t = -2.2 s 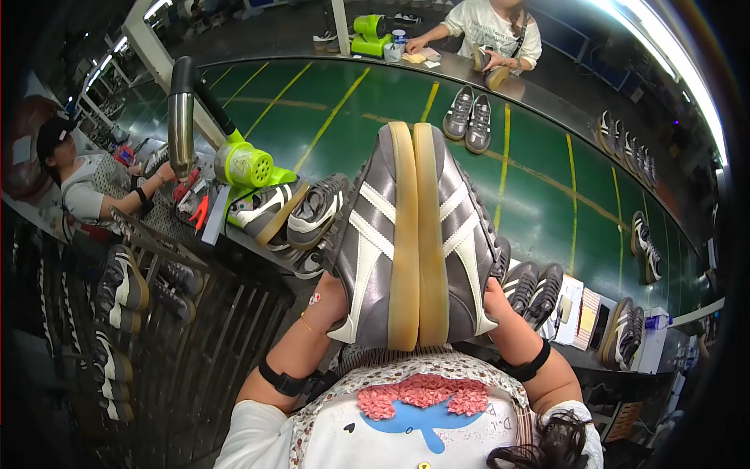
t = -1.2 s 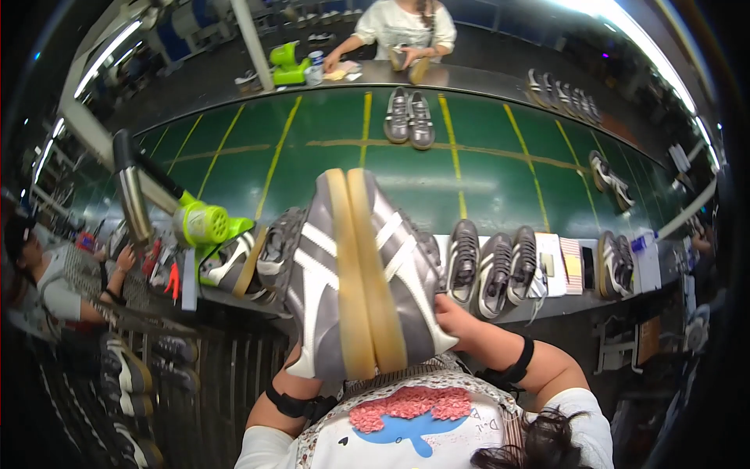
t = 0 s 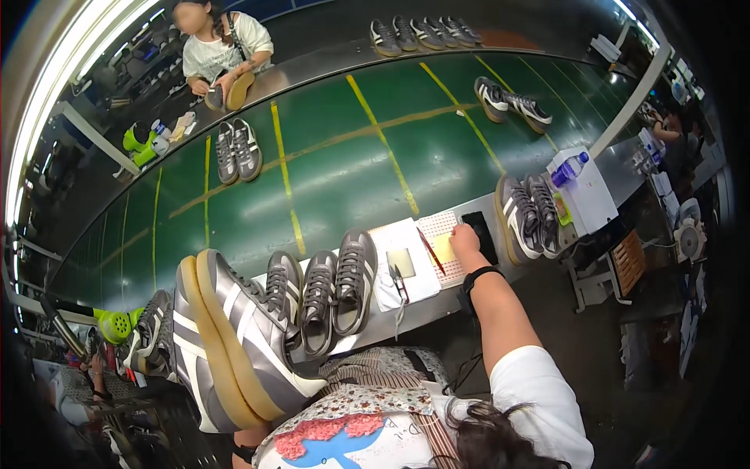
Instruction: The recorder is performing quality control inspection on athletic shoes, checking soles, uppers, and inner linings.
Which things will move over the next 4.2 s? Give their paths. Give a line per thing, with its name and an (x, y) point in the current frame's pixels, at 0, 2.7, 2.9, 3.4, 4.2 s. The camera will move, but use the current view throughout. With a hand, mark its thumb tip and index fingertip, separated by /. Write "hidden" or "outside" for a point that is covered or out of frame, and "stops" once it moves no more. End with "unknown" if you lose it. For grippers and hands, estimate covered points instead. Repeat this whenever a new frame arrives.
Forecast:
grey sneaker with white stripes: hidden (246, 321) (246, 315) (216, 324) (228, 318)
right hand: (446, 235)/(448, 233) (326, 325)/(306, 300) (324, 332)/(305, 316) (299, 326)/(268, 273) (307, 316)/(272, 249)

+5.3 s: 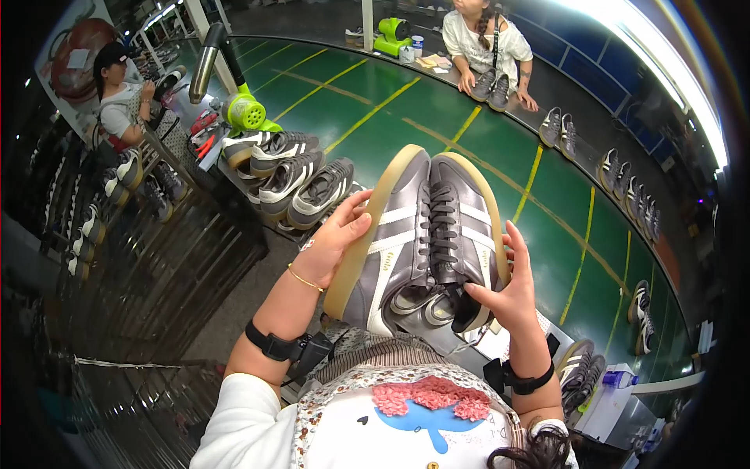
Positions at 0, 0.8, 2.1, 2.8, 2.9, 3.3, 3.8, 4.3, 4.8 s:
grey sneaker with white stripes: (384, 240) hidden (136, 246) stops
grey sneaker with white stripes: (464, 240) (190, 215) (143, 225) stops
grey sneaker with white stripes: (481, 293) (481, 293) (481, 293) (481, 293) (481, 293) (481, 293) (470, 296) stops
right hand: (472, 289)/(509, 226) (205, 231)/(219, 190) (150, 256)/(150, 246) (285, 268)/(291, 261) (314, 269)/(320, 263) (443, 324)/(448, 321) (457, 314)/(466, 298) (447, 324)/(452, 313) (453, 324)/(477, 312)

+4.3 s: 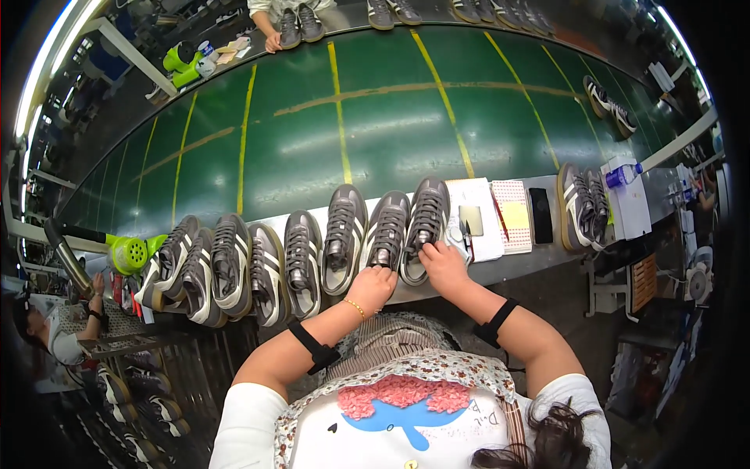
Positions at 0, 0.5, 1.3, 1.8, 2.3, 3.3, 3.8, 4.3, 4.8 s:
grey sneaker with white stripes: (386, 238) (385, 242) (363, 231) (351, 223) (306, 186) (304, 244) (324, 236) (392, 250) (394, 232)
grey sneaker with white stripes: (425, 229) (423, 229) (444, 225) (427, 216) (411, 161) (406, 225) (420, 218) (458, 226) (394, 241)
left hand: (386, 284)/(390, 276) (368, 275)/(361, 250) (354, 266)/(363, 243) (342, 256)/(354, 238) (231, 233)/(277, 183) (256, 237)/(304, 226) (289, 227)/(326, 222) (388, 237)/(367, 218) (368, 242)/(359, 211)
right hand: (429, 266)/(424, 254) (434, 260)/(445, 233) (453, 237)/(438, 229) (441, 227)/(420, 221) (517, 164)/(460, 121) (459, 216)/(439, 189) (467, 208)/(448, 184) (494, 222)/(482, 201) (489, 207)/(472, 206)

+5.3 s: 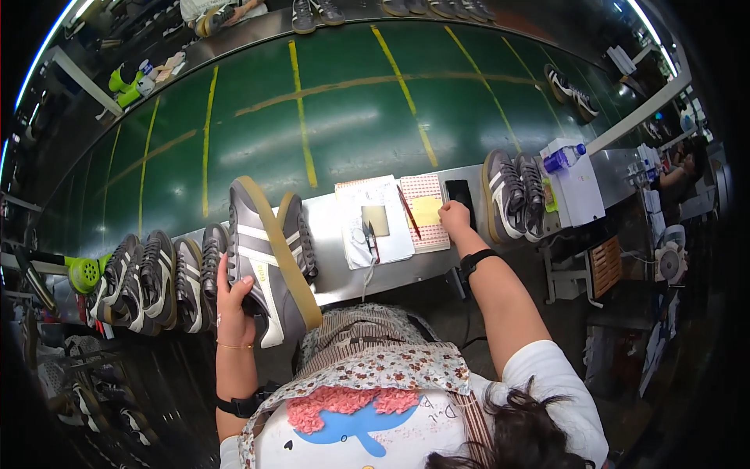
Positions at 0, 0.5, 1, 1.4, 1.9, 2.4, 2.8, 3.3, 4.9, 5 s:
grey sneaker with white stripes: (270, 264) (294, 268) (305, 267) (293, 276) (283, 277) (289, 264) (315, 236) (349, 230) hidden hidden
left hand: (248, 281)/(232, 253) (261, 294)/(235, 270) (272, 294)/(246, 265) (273, 300)/(247, 270) (289, 291)/(254, 257) (312, 281)/(263, 245) (338, 264)/(294, 229) (304, 284)/(280, 257) (131, 431)/(122, 427) (127, 437)/(121, 437)
right hand: (439, 212)/(441, 211) (435, 199)/(436, 197) (437, 196)/(436, 198) (435, 194)/(435, 197) (396, 182)/(396, 182) (329, 232)/(323, 222) (347, 271)/(351, 196) (365, 243)/(371, 209) (289, 257)/(287, 245) (279, 263)/(278, 251)

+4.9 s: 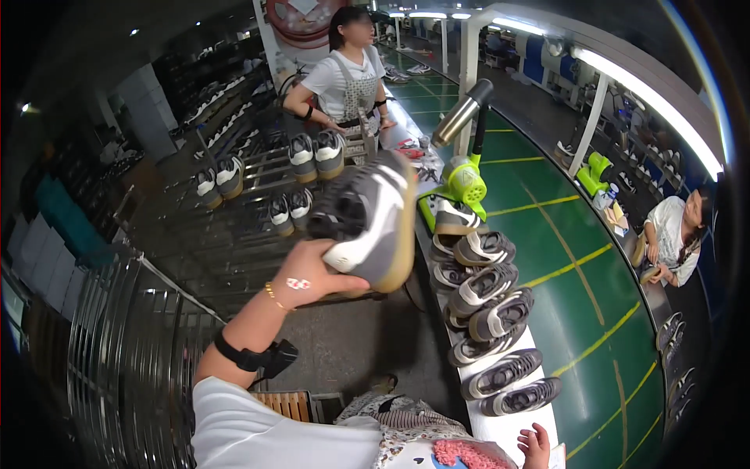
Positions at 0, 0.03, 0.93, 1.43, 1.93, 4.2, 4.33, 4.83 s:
grey sneaker with white stripes: (334, 211) (311, 197) (256, 169) (264, 184) (264, 184) (264, 184) (264, 184) hidden
grey sneaker with white stripes: (377, 223) (348, 203) (281, 165) (284, 171) (284, 171) (284, 171) (284, 171) hidden
grey sneaker with white stripes: (504, 374) (504, 374) (504, 374) (508, 367) (500, 371) (551, 339) (550, 337) (513, 325)
grey sneaker with white stripes: (523, 397) (523, 397) (523, 397) (520, 394) (530, 405) (651, 334) (654, 328) (596, 395)
left hand: (368, 296)/(355, 265) (346, 274)/(329, 248) (258, 174)/(253, 153) (463, 380)/(479, 362) (477, 376)/(491, 361) (545, 312)/(543, 336) (544, 308)/(546, 333) (511, 288)/(516, 319)
right hand: (533, 438)/(534, 429) (529, 432)/(530, 423) (503, 417)/(503, 412) (500, 407)/(519, 414) (509, 433)/(523, 419) (588, 398)/(584, 387) (586, 401)/(578, 390) (525, 436)/(519, 436)

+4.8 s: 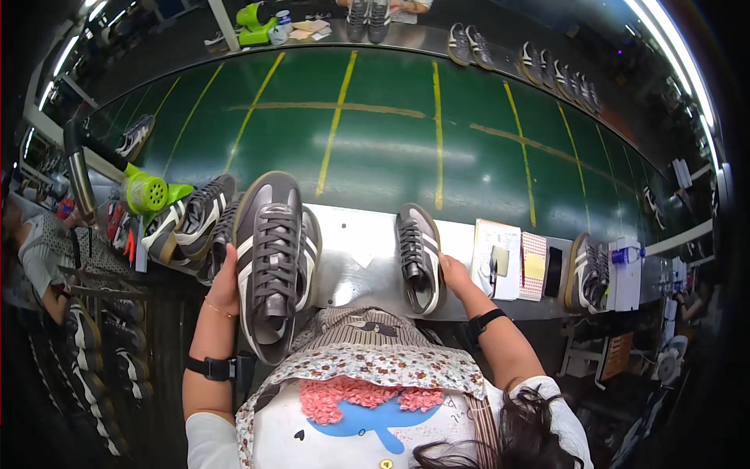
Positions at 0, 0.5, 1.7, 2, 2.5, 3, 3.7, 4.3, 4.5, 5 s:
grey sneaker with white stripes: (270, 264) (321, 309) (305, 311) (300, 319) (304, 317) (310, 320) (322, 312) (362, 298) (350, 293) (322, 255)
tan square rubber eraser: (499, 260) hidden (322, 264) (323, 279) (352, 262) (335, 287) (442, 270) (482, 261) (491, 259) (504, 273)
left hand: (232, 238)/(278, 241) (299, 279)/(318, 293) (286, 280)/(307, 290) (294, 292)/(306, 299) (296, 290)/(307, 301) (308, 288)/(319, 301) (316, 286)/(319, 300) (345, 282)/(343, 289) (322, 279)/(332, 291) (289, 236)/(311, 247)
right hand: (442, 256)/(439, 258) (500, 251)/(514, 251) (362, 263)/(346, 250) (360, 272)/(347, 269) (375, 264)/(368, 259) (365, 287)/(356, 284) (385, 296)/(383, 291) (468, 254)/(471, 248) (487, 253)/(495, 247) (428, 285)/(432, 258)

